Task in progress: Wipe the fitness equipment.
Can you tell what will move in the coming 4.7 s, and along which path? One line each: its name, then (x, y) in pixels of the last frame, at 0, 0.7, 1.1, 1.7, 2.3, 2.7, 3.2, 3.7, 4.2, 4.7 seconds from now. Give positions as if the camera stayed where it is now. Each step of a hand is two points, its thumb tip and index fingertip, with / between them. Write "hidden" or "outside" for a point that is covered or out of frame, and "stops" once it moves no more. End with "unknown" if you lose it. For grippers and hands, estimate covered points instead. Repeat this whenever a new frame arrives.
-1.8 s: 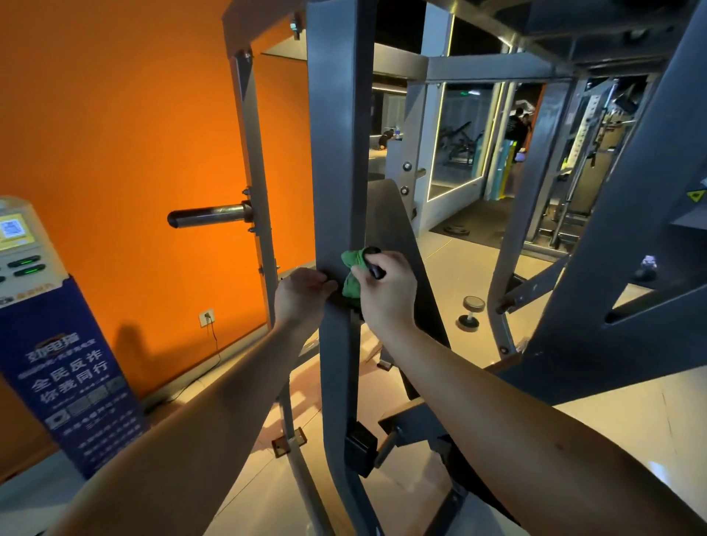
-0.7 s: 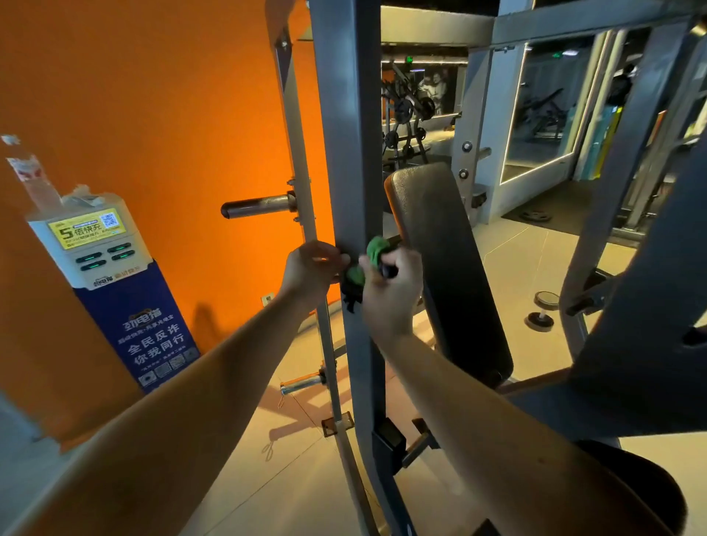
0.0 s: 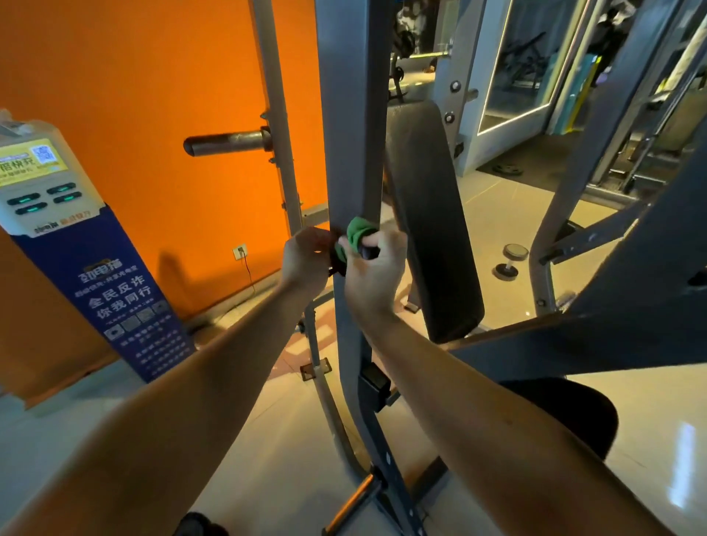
green and black cleaning cloth: (353, 241) (398, 424) (446, 465) (490, 530) (566, 412) (532, 367) (493, 404) (426, 516) (413, 520) (373, 432)
left hand: (326, 252)/(336, 249) (405, 415)/(402, 411) (457, 453)/(449, 453) (486, 503)/(486, 493) (516, 349)/(527, 349) (527, 328)/(531, 330) (483, 355)/(488, 363) (419, 502)/(420, 502) (405, 513)/(412, 509) (371, 452)/(372, 451)
right hand: (343, 243)/(362, 245) (410, 413)/(403, 404) (467, 474)/(469, 452) (520, 527)/(517, 515) (595, 415)/(609, 405) (550, 352)/(556, 361) (493, 392)/(505, 399) (437, 509)/(434, 499) (414, 515)/(419, 510) (377, 437)/(371, 429)

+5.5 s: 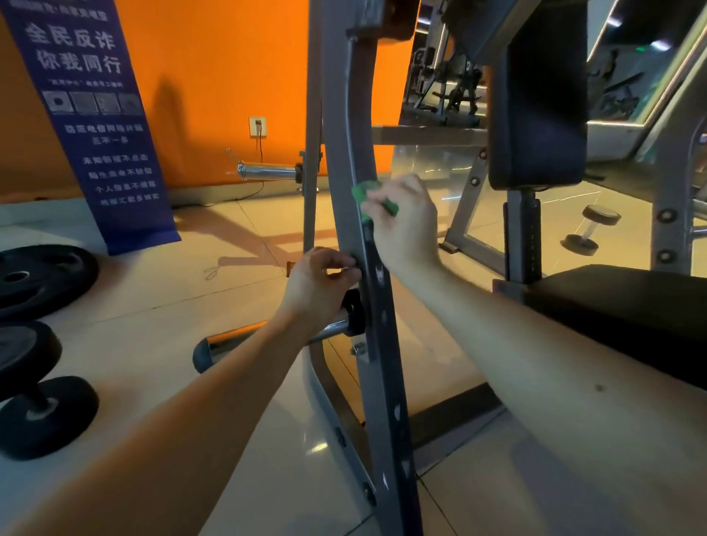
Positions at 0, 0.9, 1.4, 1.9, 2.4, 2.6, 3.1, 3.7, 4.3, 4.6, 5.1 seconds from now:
green and black cleaning cloth: (367, 201) (375, 222) (388, 314) (390, 338) (395, 371) (386, 301) (393, 365) (393, 335) (402, 416) (408, 461) (405, 429)
left hand: (354, 268)/(352, 266) (356, 271)/(356, 265) (361, 288)/(355, 256) (365, 316)/(356, 256) (364, 362)/(364, 333) (369, 393)/(363, 362) (367, 410)/(368, 374) (362, 414)/(371, 379) (373, 426)/(374, 409) (377, 434)/(375, 415) (381, 437)/(374, 420)
right hand: (367, 204)/(369, 202) (367, 221)/(367, 214) (383, 309)/(382, 302) (386, 335)/(385, 329) (391, 367)/(393, 358) (383, 304)/(384, 290) (387, 364)/(391, 360) (392, 337)/(393, 333) (396, 417)/(401, 418) (405, 460)/(412, 471) (401, 432)/(410, 436)

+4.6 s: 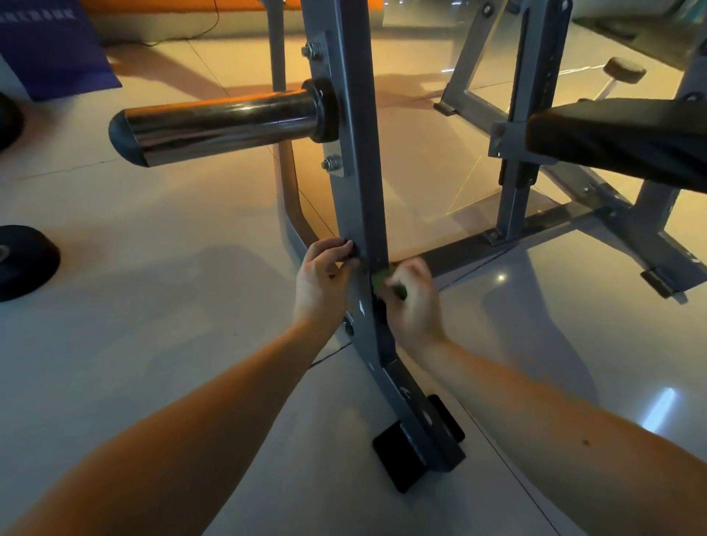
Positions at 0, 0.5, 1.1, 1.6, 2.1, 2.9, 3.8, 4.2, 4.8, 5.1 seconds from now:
green and black cleaning cloth: (383, 284) (382, 253) (385, 265) (379, 258) (392, 366) (419, 401) (393, 363) (411, 390) (396, 373) (439, 437)
left hand: (352, 260)/(351, 244) (356, 263)/(349, 249) (357, 264)/(348, 250) (359, 285)/(351, 273) (359, 294)/(352, 284) (405, 382)/(407, 382) (379, 347)/(372, 342) stops
right hand: (380, 285)/(386, 292) (377, 257)/(386, 259) (375, 270)/(389, 271) (373, 262)/(389, 264) (389, 368)/(395, 368) (425, 381)/(428, 381) (390, 369)/(388, 366) (407, 391)/(407, 392) (399, 381)/(401, 379) (447, 453)/(448, 454)

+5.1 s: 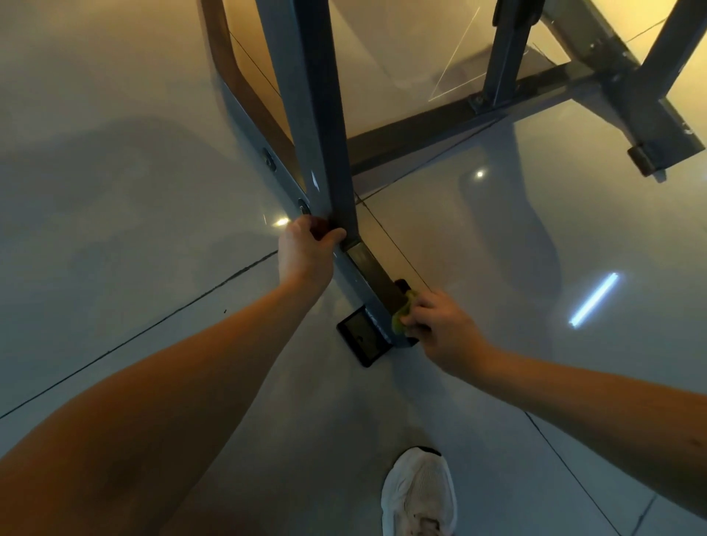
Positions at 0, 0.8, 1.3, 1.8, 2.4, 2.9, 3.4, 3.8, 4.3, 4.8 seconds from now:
green and black cleaning cloth: (404, 317) (359, 279) (319, 222) (276, 120) (317, 203) (319, 217) (323, 223) (293, 128) (332, 270) (343, 276)
left hand: (338, 226)/(326, 223) (319, 218)/(323, 226) (312, 191)/(313, 194) (241, 97)/(244, 102) (305, 200)/(311, 193) (313, 207)/(318, 208) (315, 216)/(322, 219) (293, 116)/(290, 108) (316, 255)/(324, 253) (336, 273)/(338, 271)
right hand: (411, 331)/(413, 331) (362, 262)/(358, 264) (326, 189)/(315, 179) (331, 141)/(326, 124) (334, 153)/(347, 129) (333, 171)/(344, 139) (328, 174)/(334, 145) (327, 172)/(324, 148) (347, 215)/(354, 192) (367, 283)/(367, 246)

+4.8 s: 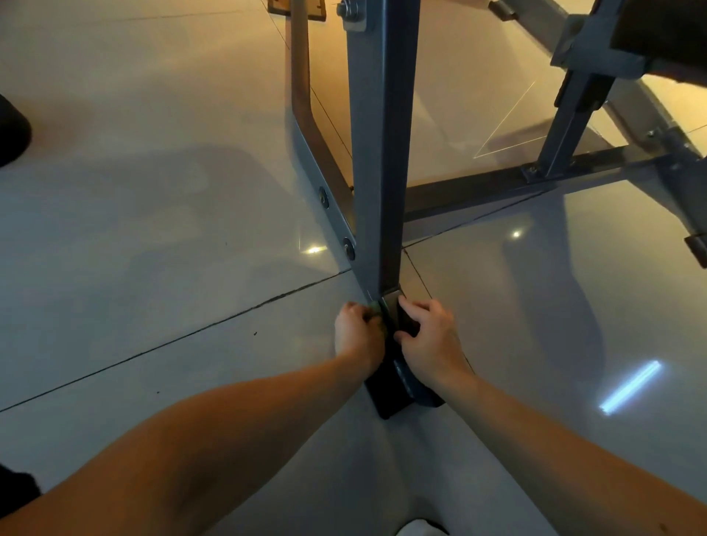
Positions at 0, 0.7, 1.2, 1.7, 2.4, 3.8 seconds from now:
green and black cleaning cloth: (374, 318) (376, 325) (396, 361) (384, 329) (375, 326) hidden
left hand: (368, 314)/(370, 312) (365, 310)/(370, 311) (388, 347)/(394, 352) (377, 317)/(383, 324) (368, 310)/(376, 311) unknown
right hand: (399, 330)/(404, 293) (401, 335)/(403, 299) (427, 373)/(433, 333) (426, 373)/(432, 334) (397, 329)/(388, 289) unknown

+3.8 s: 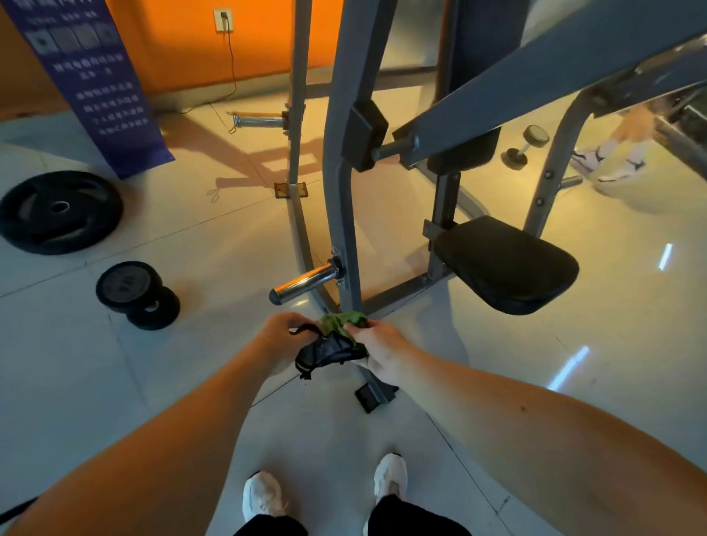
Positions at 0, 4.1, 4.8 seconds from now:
green and black cleaning cloth: (333, 343) outside outside
left hand: (314, 333)/(318, 333) outside outside
right hand: (340, 329)/(342, 327) outside outside

